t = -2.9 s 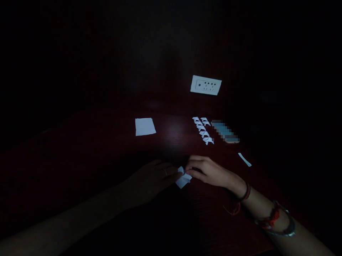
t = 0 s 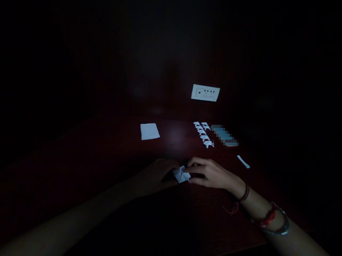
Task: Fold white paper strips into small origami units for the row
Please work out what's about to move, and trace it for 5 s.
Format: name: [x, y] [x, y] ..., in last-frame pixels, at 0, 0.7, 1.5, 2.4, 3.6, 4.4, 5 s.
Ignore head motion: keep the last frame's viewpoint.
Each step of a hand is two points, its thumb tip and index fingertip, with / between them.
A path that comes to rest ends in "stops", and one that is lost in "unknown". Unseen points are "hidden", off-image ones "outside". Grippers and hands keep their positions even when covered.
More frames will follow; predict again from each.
left hand: [176, 181]/[181, 169] [173, 163]/[178, 156] [171, 176]/[181, 173] [163, 183]/[181, 175] [165, 184]/[182, 179] [165, 182]/[182, 180] [162, 183]/[181, 181]
right hand: [192, 182]/[184, 172] [188, 174]/[181, 157] [190, 179]/[182, 174] [186, 176]/[182, 179] [193, 177]/[181, 181] [194, 180]/[184, 183] [195, 178]/[186, 179]

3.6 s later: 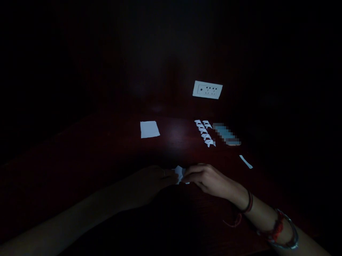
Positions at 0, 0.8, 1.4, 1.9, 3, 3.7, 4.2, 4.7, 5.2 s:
left hand: [164, 187]/[182, 182] [164, 185]/[182, 183] [161, 186]/[180, 185] [160, 186]/[182, 185] [161, 186]/[184, 183] [167, 190]/[187, 182] [168, 192]/[186, 184] [169, 192]/[187, 183] [171, 191]/[188, 182]
right hand: [193, 180]/[181, 184] [194, 183]/[184, 186] [196, 181]/[186, 182] [193, 186]/[186, 180] [193, 185]/[189, 182] [185, 173]/[181, 173] [191, 178]/[188, 178] [192, 174]/[189, 175] [190, 173]/[189, 177]

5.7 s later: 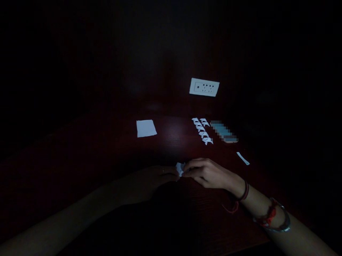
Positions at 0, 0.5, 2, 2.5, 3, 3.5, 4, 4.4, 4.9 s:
left hand: [162, 184]/[182, 180] [161, 182]/[181, 181] [159, 181]/[182, 179] [162, 188]/[182, 184] [166, 190]/[184, 184] [167, 186]/[184, 180] [168, 186]/[185, 178] [168, 185]/[185, 178] [167, 182]/[182, 176]
right hand: [193, 176]/[181, 179] [195, 177]/[184, 180] [195, 177]/[187, 181] [184, 165]/[177, 157] [183, 169]/[178, 169] [184, 175]/[179, 175] [186, 173]/[180, 169] [186, 166]/[181, 170] [188, 169]/[180, 173]

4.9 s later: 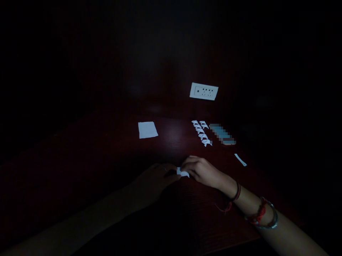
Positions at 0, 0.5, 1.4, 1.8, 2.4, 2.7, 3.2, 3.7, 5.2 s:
small folded white origami unit: [183, 172] [183, 173] [182, 173] [181, 171] [188, 155] [190, 165] [188, 168] [196, 162] [206, 126]
left hand: [167, 183]/[182, 177] [166, 183]/[182, 179] [165, 184]/[180, 179] [161, 180]/[181, 174] [154, 167]/[168, 163] [155, 168]/[167, 164] [155, 169]/[167, 167] [157, 169]/[169, 166] [177, 135]/[180, 133]
right hand: [188, 170]/[180, 174] [188, 170]/[181, 173] [196, 170]/[192, 173] [182, 181]/[175, 163] [187, 162]/[187, 148] [196, 157]/[190, 150] [193, 173]/[188, 163] [199, 167]/[194, 158] [209, 128]/[206, 127]

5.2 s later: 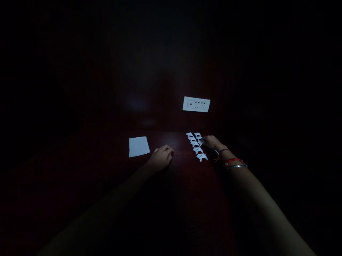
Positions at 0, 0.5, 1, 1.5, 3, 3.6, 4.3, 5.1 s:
rectangular white paper sheet: hidden hidden hidden [133, 151] [171, 209] [176, 204] [176, 209] [177, 210]
left hand: [171, 154]/[174, 152] [160, 153]/[164, 148] [132, 159]/[133, 153] [127, 162]/[135, 158] [155, 205]/[166, 195] [157, 206]/[166, 199] [157, 205]/[167, 197] [155, 206]/[165, 198]
right hand: [204, 144]/[201, 142] [200, 148]/[194, 145] [159, 165]/[155, 163] [160, 165]/[158, 151] [177, 194]/[168, 179] [181, 190]/[172, 173] [182, 190]/[170, 183] [183, 193]/[168, 187]

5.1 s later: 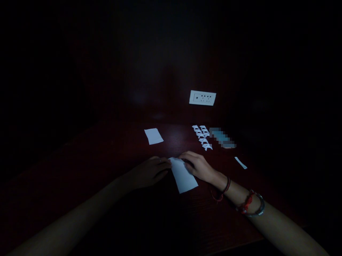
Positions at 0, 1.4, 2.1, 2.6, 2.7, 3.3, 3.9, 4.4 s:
right hand: [188, 164]/[177, 159] [182, 172]/[174, 172] [180, 175]/[174, 174] [180, 175]/[174, 174] [180, 175]/[173, 174] [181, 175]/[174, 174] [183, 173]/[174, 174] [182, 170]/[174, 168]

